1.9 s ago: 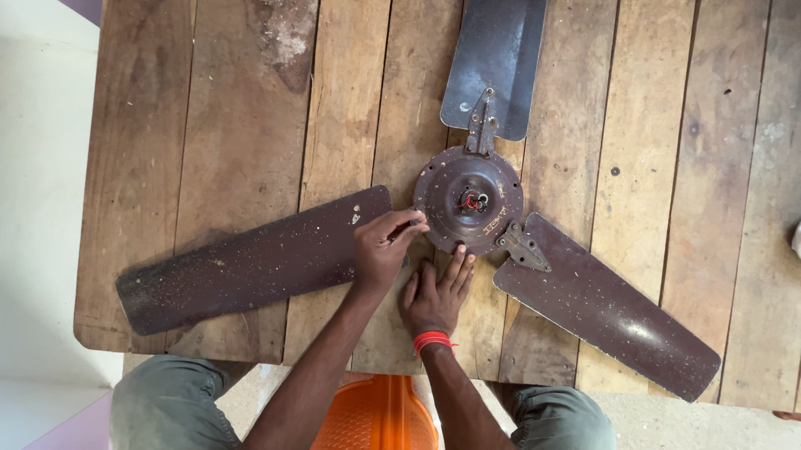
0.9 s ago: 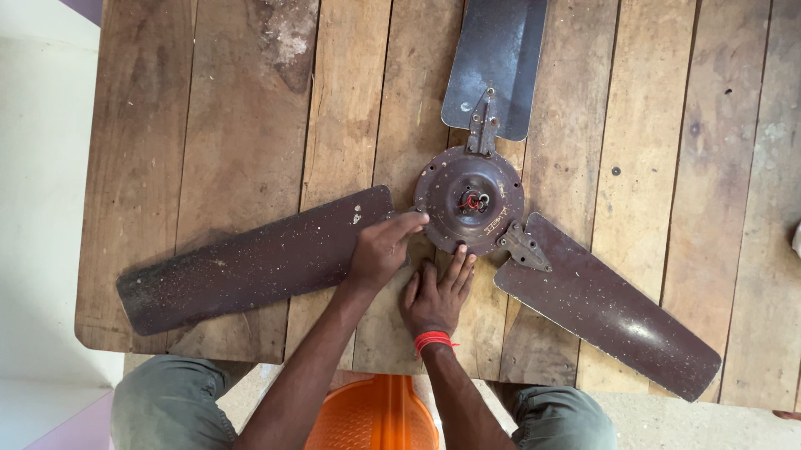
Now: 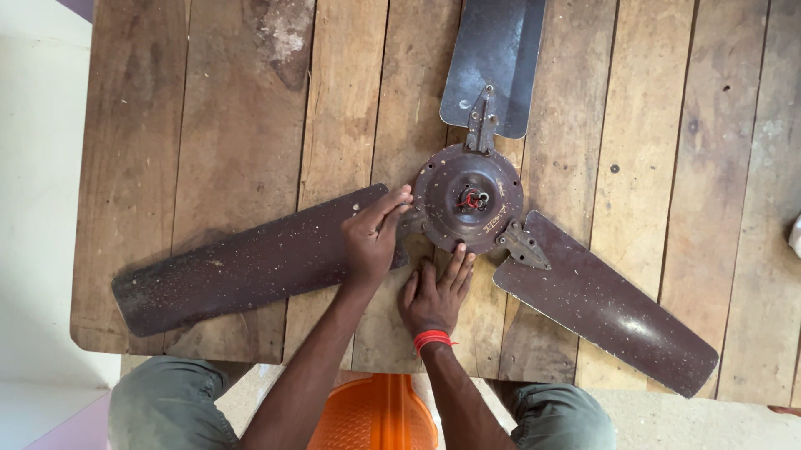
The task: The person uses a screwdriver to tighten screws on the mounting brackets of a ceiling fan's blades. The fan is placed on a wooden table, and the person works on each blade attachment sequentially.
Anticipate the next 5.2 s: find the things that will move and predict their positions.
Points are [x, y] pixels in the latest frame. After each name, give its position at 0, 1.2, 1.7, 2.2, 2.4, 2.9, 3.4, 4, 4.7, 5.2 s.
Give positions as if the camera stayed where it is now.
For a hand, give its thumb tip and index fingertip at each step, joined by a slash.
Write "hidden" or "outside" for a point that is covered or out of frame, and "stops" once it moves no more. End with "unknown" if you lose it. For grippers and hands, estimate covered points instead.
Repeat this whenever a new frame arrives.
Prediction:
small screwdriver: [383, 222] [396, 224] [385, 218] [389, 218] [391, 219] [391, 217] [392, 222] [393, 223] [390, 226] [396, 203]
left hand: [403, 205]/[404, 190] [418, 208]/[419, 199] [408, 206]/[408, 193] [410, 209]/[406, 195] [411, 211]/[405, 199] [414, 212]/[404, 201] [414, 210]/[412, 198] [412, 210]/[413, 201] [407, 211]/[411, 202] [415, 204]/[410, 186]

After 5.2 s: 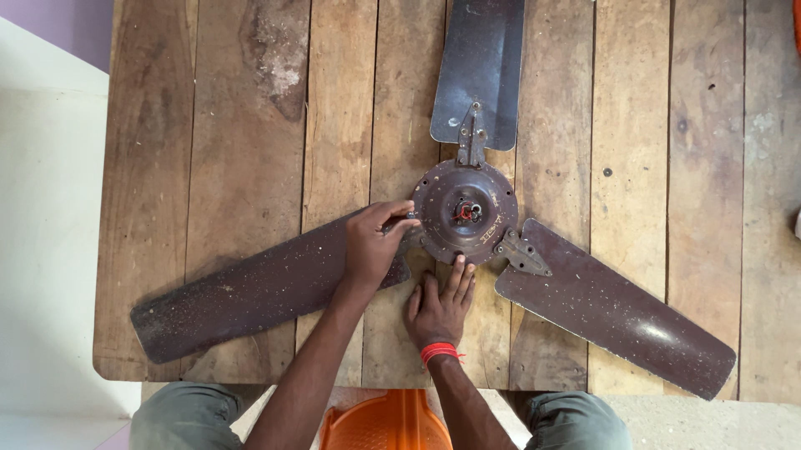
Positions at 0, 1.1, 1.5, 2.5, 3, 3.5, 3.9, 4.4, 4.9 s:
small screwdriver: [396, 221] [400, 229] [394, 238] [397, 228] [403, 235] [383, 237] [390, 243] [395, 260] [399, 259]
left hand: [415, 221]/[408, 203] [409, 222]/[421, 209] [418, 229]/[419, 209] [417, 226]/[412, 208] [421, 228]/[423, 217] [403, 225]/[407, 219] [411, 230]/[418, 219] [412, 250]/[415, 239] [426, 251]/[423, 238]

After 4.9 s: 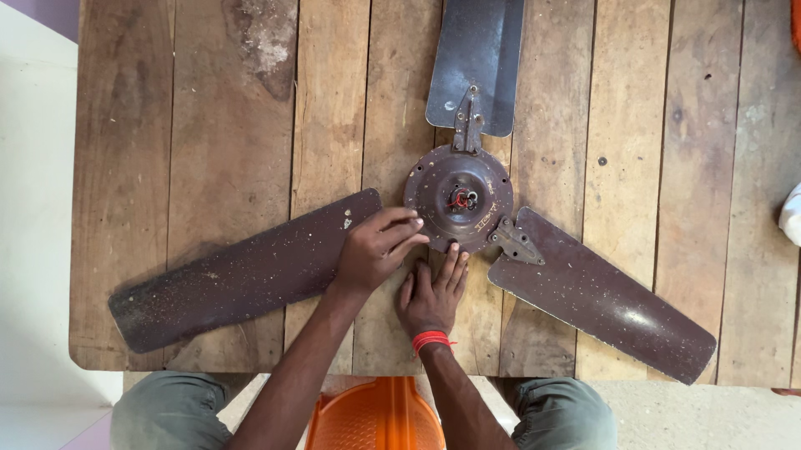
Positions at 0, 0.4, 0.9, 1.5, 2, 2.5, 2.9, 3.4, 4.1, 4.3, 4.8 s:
small screwdriver: [392, 246] [399, 242] [396, 241] [399, 248] [404, 250] [396, 248] [395, 257] [401, 278] [537, 167] [533, 139] [526, 138]
left hand: [420, 238]/[417, 225] [421, 232]/[427, 220] [424, 235]/[423, 216] [426, 240]/[422, 227] [429, 242]/[422, 224] [417, 233]/[421, 223] [418, 242]/[416, 232] [416, 274]/[414, 263] [456, 145]/[406, 109] [476, 156]/[412, 113] [475, 147]/[409, 104]
right hand: [412, 275]/[422, 259] [412, 275]/[421, 260] [412, 276]/[423, 260] [412, 275]/[422, 259] [413, 276]/[423, 257] [415, 277]/[424, 263] [418, 278]/[429, 263] [417, 281]/[443, 257] [523, 167]/[534, 151] [526, 134]/[536, 116] [517, 133]/[524, 117]

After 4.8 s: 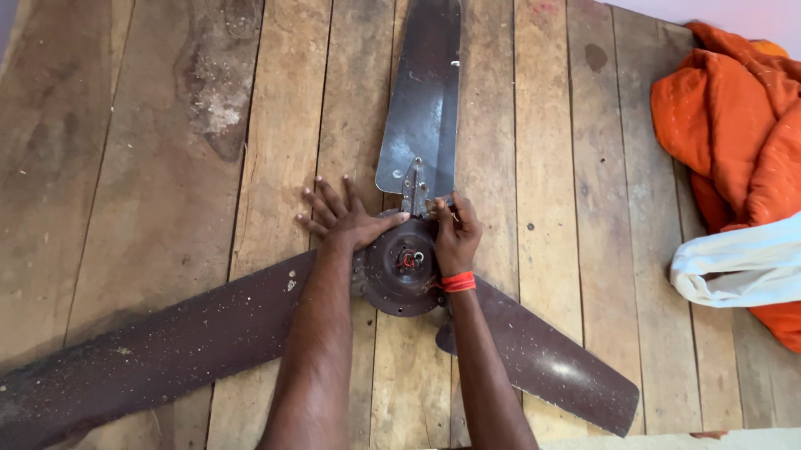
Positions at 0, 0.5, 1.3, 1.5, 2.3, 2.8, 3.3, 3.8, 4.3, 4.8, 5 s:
small screwdriver: [448, 209] [442, 211] [432, 206] [440, 216] [440, 220] [438, 218] [431, 207] [437, 214] [439, 214] [434, 210] [432, 210]
left hand: [406, 216]/[341, 176] [387, 194]/[342, 173] stops
right hand: [441, 205]/[445, 192] [435, 205]/[438, 192] [440, 205]/[437, 190] [431, 205]/[431, 198] [428, 206]/[435, 200] [424, 205]/[429, 202] [440, 204]/[435, 188] [436, 204]/[433, 190] [427, 205]/[438, 193] [417, 195]/[431, 193] [414, 196]/[428, 193]

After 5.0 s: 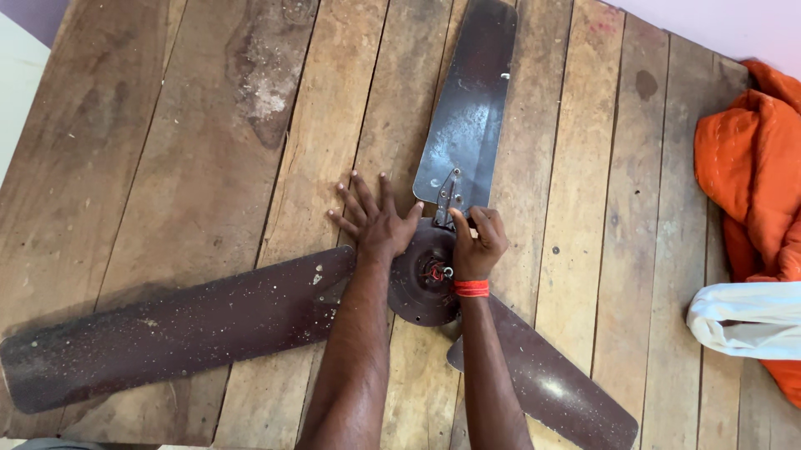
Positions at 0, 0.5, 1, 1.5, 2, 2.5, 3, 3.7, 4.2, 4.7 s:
right hand: [453, 211]/[468, 210] [447, 210]/[460, 209] [451, 209]/[456, 204] [458, 207]/[454, 204] [456, 209]/[459, 207] [456, 209]/[453, 203] stops

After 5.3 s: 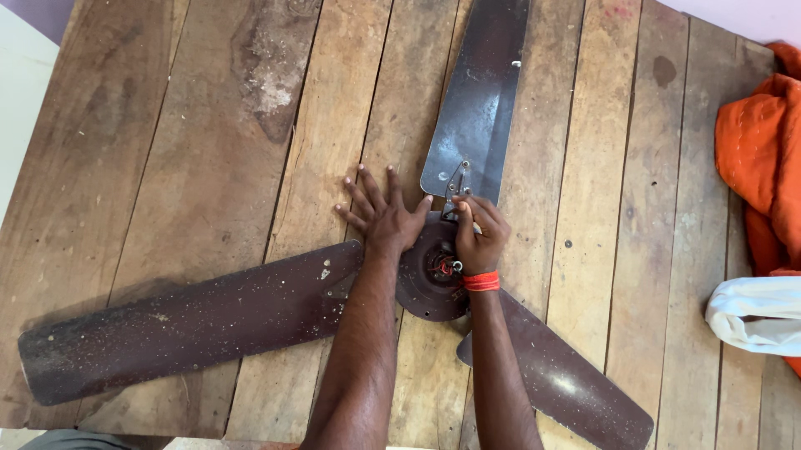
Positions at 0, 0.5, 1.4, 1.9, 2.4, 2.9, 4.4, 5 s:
small screwdriver: [473, 224] [474, 223] [471, 225] [471, 226] [473, 223] [469, 225] [485, 217] [495, 209]
right hand: [464, 200]/[458, 197] [459, 201]/[465, 198] [450, 204]/[461, 205] [464, 202]/[459, 197] [456, 202]/[463, 198] [451, 205]/[457, 200] [481, 203]/[482, 194] [489, 205]/[494, 202]

